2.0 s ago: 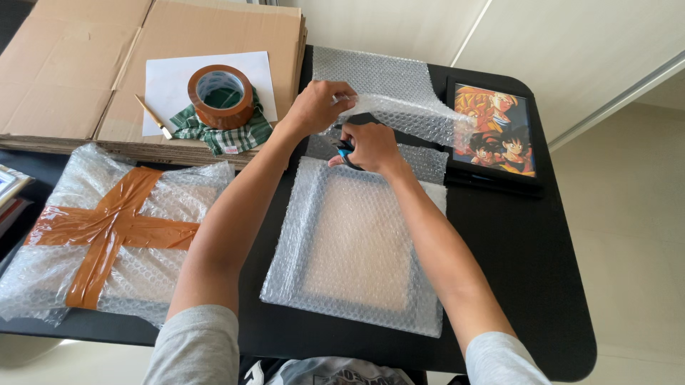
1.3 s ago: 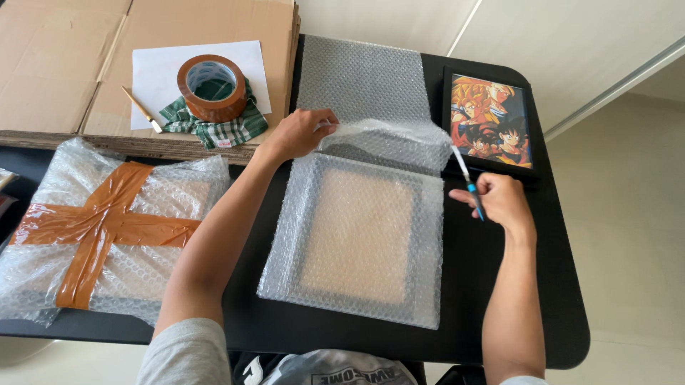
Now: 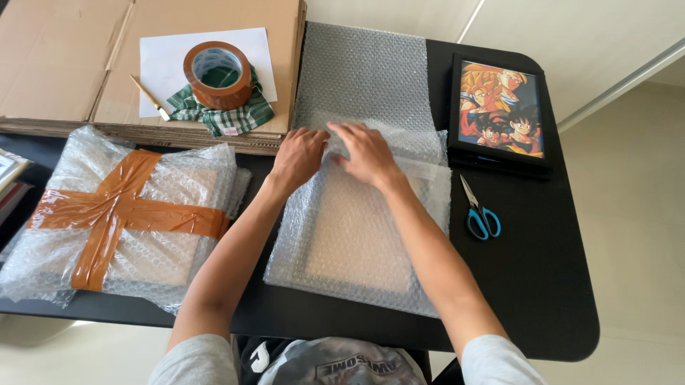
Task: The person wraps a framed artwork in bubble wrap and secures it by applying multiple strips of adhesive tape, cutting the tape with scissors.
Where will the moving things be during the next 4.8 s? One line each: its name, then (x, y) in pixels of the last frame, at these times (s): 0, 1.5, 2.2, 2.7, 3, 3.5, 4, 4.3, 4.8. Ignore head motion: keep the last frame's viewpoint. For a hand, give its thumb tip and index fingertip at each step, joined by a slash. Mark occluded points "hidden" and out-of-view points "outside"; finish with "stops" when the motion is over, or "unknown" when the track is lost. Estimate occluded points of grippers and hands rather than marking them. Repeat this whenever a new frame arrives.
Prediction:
roll of brown packing tape: (218, 74) (218, 74) (218, 74) (218, 74) (218, 74) (213, 70) (354, 146) (442, 184) (487, 218)
loose bubble wrap sheet: (364, 94) (357, 106) (349, 98) (349, 98) (349, 98) (349, 98) (349, 98) (349, 98) (361, 90)
left hand: (326, 146)/(325, 142) (273, 125)/(274, 120) (284, 156)/(279, 147) (255, 167)/(249, 159) (273, 175)/(267, 172) (271, 170)/(266, 161) (330, 190)/(330, 184) (357, 183)/(357, 180) (363, 143)/(368, 136)
right hand: (332, 159)/(326, 127) (285, 129)/(282, 125) (265, 109)/(271, 96) (244, 144)/(247, 138) (243, 131)/(244, 121) (220, 93)/(210, 83) (366, 176)/(357, 165) (445, 211)/(442, 200) (483, 242)/(483, 231)

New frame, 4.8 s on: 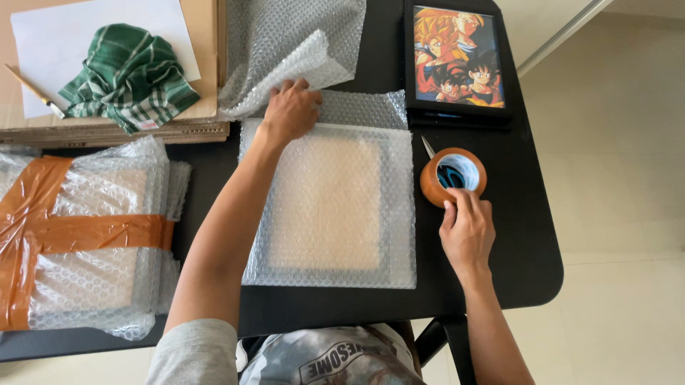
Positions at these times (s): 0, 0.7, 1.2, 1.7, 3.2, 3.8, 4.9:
roll of brown packing tape: (453, 178) (455, 176) (455, 176) (455, 176) (455, 176) (455, 176) (373, 206)
picture frame in bubble wrap: (330, 205) (330, 205) (327, 207) (326, 237) (324, 240) stops
loose bubble wrap sheet: (294, 51) (293, 90) stops
left hand: (315, 112)/(319, 103) (318, 110)/(314, 92) (305, 127)/(306, 118) (285, 162)/(287, 163) (257, 192)/(261, 185) (287, 194)/(292, 195) (307, 183)/(312, 166)
right hand: (449, 204)/(448, 193) (350, 115)/(352, 92) (342, 126)/(345, 119) (343, 166)/(344, 161) (337, 178)/(334, 177) (344, 191)/(337, 192) (384, 184)/(380, 199)

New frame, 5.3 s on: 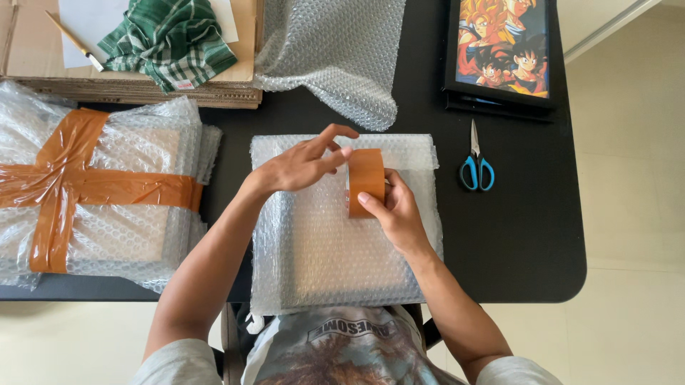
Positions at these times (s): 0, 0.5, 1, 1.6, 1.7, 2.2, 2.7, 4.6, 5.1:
roll of brown packing tape: (366, 183) (358, 186) (353, 177) (358, 194) (353, 191) (359, 229) (358, 223) (383, 267) (374, 257)
left hand: (354, 147)/(357, 140) (357, 151)/(358, 153) (342, 142)/(346, 145) (343, 140)/(342, 138) (340, 137)/(338, 134) (344, 145)/(339, 145) (346, 154)/(349, 149) unknown
right hand: (357, 196)/(366, 172) (351, 197)/(359, 176) (338, 210)/(343, 201) (338, 200)/(338, 191) (342, 218)/(339, 189) (349, 225)/(351, 221) (366, 232)/(359, 219) (397, 240)/(405, 236) (396, 229)/(391, 226)

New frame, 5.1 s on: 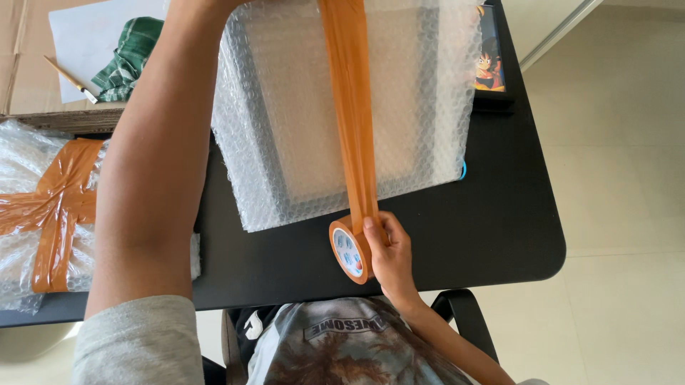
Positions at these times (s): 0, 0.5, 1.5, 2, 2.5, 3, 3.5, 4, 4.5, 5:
roll of brown packing tape: (352, 249) (364, 270) (381, 219) (372, 227) (350, 190) (347, 174) (355, 197) (353, 185) (386, 248) (355, 194)
picture frame in bubble wrap: hidden (359, 142) (382, 146) (352, 78) (329, 55) (331, 50) (332, 41) (342, 46) (365, 168) (345, 138)
right hand: (369, 221)/(366, 219) (389, 244)/(384, 235) (407, 211)/(423, 162) (375, 213)/(389, 189) (346, 164)/(353, 162) (347, 152)/(356, 144) (357, 179)/(363, 171) (350, 171)/(360, 169) (381, 231)/(387, 215) (360, 160)/(360, 165)

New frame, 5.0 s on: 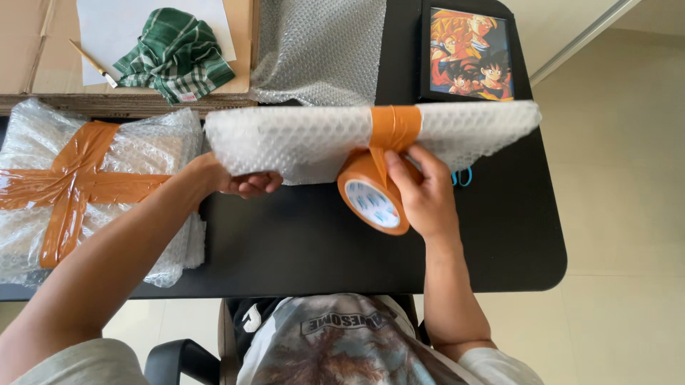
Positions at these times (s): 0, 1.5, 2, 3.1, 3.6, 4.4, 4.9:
blue-handled scissors: (461, 174) (461, 174) (461, 174) (461, 154) (479, 133) (384, 150) (433, 135)
roll of brown packing tape: (378, 192) (367, 226) (362, 216) (353, 222) (354, 216) (355, 213) (357, 231)
picture frame in bubble wrap: (369, 137) (351, 103) (342, 140) (342, 125) stops
left hand: (276, 163)/(273, 187) (365, 37)/(335, 25) (347, 78)/(350, 55) (363, 248)/(352, 237) (364, 239)/(352, 233) (362, 233)/(352, 226) (363, 263)/(350, 250)
right hand: (386, 159)/(385, 164) (373, 219)/(382, 185) (369, 216)/(369, 196) (459, 166)/(472, 162) (487, 150)/(469, 134) (405, 144)/(376, 170) (441, 142)/(438, 137)

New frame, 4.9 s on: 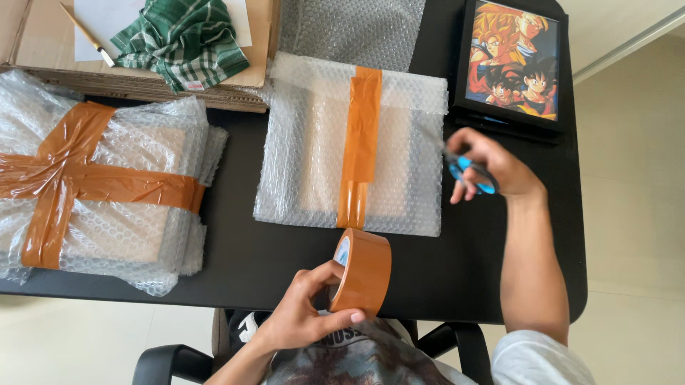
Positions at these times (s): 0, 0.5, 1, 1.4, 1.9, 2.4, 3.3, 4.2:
blue-handled scissors: (458, 164) (493, 195) stops
roll of brown packing tape: (361, 272) (364, 252) (382, 233) (393, 221) (381, 228) (373, 227) (368, 252) (407, 262)
left hand: (364, 313)/(351, 293) (359, 278)/(361, 283) (368, 261)/(365, 261) (349, 249)/(342, 223) (361, 244)/(360, 213) (368, 246)/(368, 229) (349, 226)/(353, 228) (355, 234)/(356, 228)
right hand: (466, 171)/(461, 161) (468, 213)/(470, 194) (374, 275)/(377, 245) (376, 264)/(383, 240) (374, 253)/(379, 261) (376, 253)/(378, 261) (369, 296)/(386, 285) (390, 266)/(400, 243)

